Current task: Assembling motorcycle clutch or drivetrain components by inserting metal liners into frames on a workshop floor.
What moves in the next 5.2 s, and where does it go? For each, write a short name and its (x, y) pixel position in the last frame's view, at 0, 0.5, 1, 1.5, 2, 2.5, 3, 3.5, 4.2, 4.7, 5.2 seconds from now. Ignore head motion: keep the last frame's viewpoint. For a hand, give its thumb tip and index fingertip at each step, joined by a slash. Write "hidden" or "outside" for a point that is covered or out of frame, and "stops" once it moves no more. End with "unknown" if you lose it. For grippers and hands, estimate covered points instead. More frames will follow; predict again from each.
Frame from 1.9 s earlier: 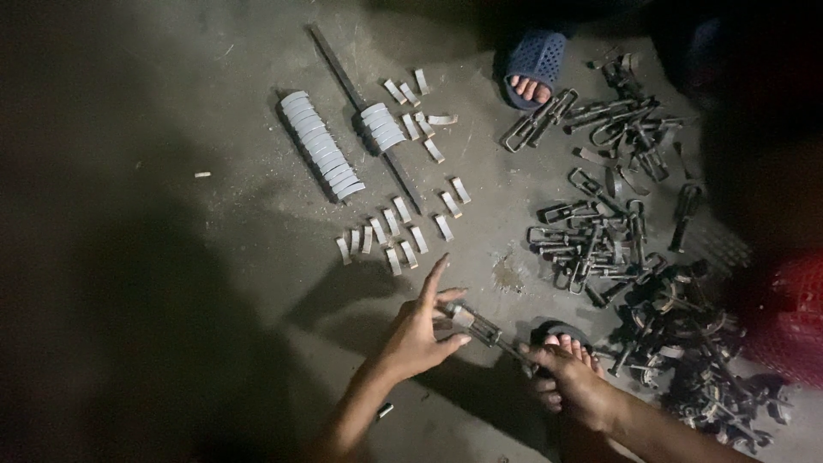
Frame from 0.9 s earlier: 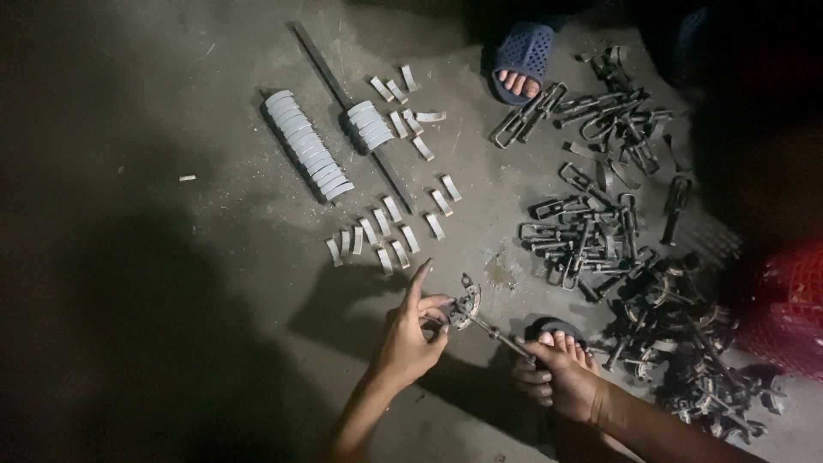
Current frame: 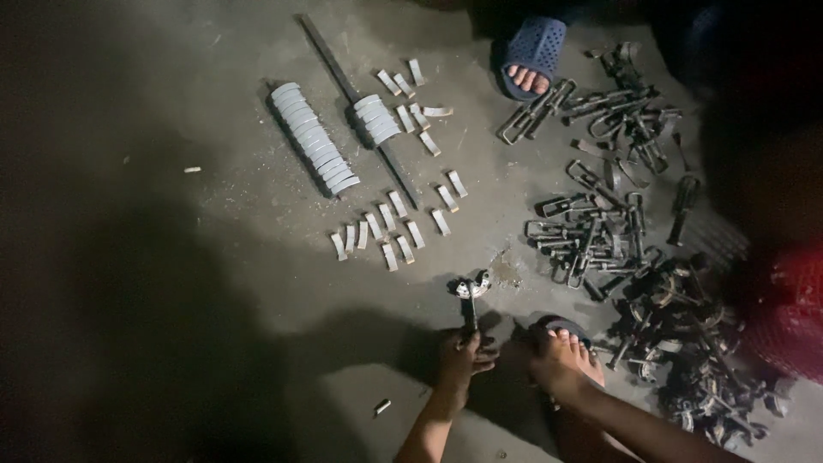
metal frame with bolt and fitted liners: (472, 304) (475, 309) (470, 313) (477, 305) (552, 315) hidden hidden hidden hidden hidden hidden
dark metal striking tool: hidden (522, 296) (502, 296) (538, 301) (575, 341) (588, 314) (600, 290) (537, 337) (399, 116) (359, 127) (440, 149)
metal loop frame with bolt: hidden hidden hidden hidden hidden hidden hidden (478, 327) (460, 312) (455, 305) (447, 301)
left hand: (478, 333)/(483, 332) (480, 335)/(485, 344) (478, 332)/(483, 347) (482, 335)/(486, 341) (552, 366)/(547, 363) (484, 323)/(482, 327) (447, 309)/(465, 312) (459, 322)/(458, 304) (443, 298)/(453, 295) (437, 292)/(448, 290) (426, 297)/(433, 287)
right hand: (537, 357)/(557, 337) (519, 312)/(522, 291) (511, 300)/(504, 286) (531, 309)/(531, 294) (558, 347)/(569, 338) (552, 361)/(557, 332) (590, 300)/(602, 301) (540, 341)/(533, 327) (414, 139)/(419, 138) (390, 115)/(372, 115) (424, 169)/(439, 151)

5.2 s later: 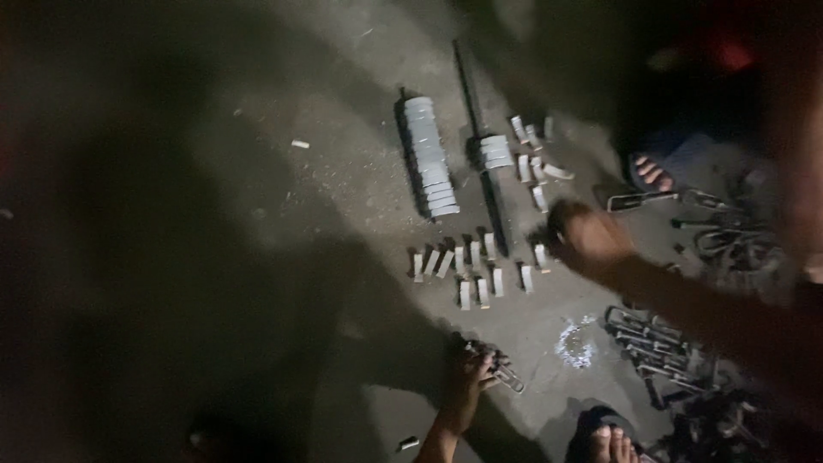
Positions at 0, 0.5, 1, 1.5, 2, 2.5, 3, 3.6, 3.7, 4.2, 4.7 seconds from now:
dark metal striking tool: (561, 225) (579, 402) (569, 403) (549, 388) (537, 377) (533, 376) (502, 325) (499, 325) (507, 326) (556, 411) (552, 403)
metal loop frame with bolt: (502, 369) (493, 355) stops
curved gray metal liner: hidden (544, 383) (529, 374) (514, 367) (508, 367) (508, 364) (510, 365) (511, 370) stops
short metal liner strip: (484, 292) (484, 292) (484, 292) (484, 292) (484, 292) (484, 292) (484, 292) (492, 304) (495, 303) (531, 375) (530, 372)
right hand: (541, 238)/(556, 226) (566, 382)/(561, 391) (554, 373)/(550, 384) (536, 369)/(535, 376) (530, 380)/(532, 356) (526, 379)/(527, 352) (497, 338)/(495, 326) (492, 332)/(494, 332) (501, 338)/(511, 333) (546, 384)/(541, 397) (537, 375)/(531, 381)

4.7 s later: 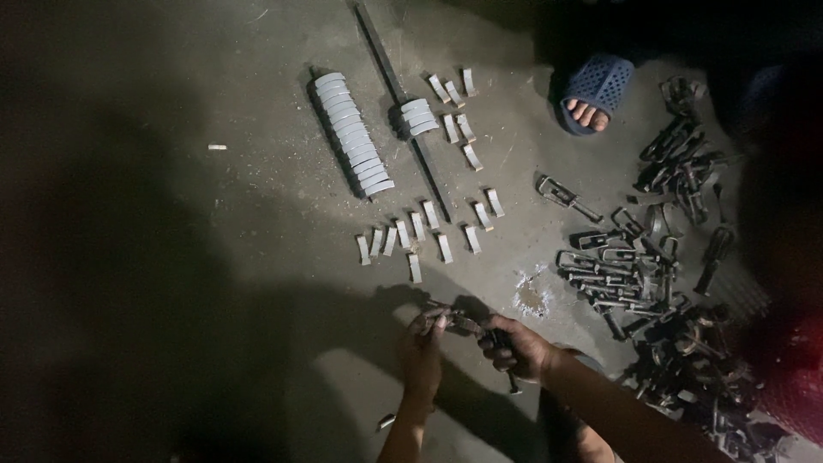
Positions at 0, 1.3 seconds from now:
short metal liner strip: (471, 325) (468, 309)
right hand: (485, 323)/(481, 330) (646, 294)/(659, 296)

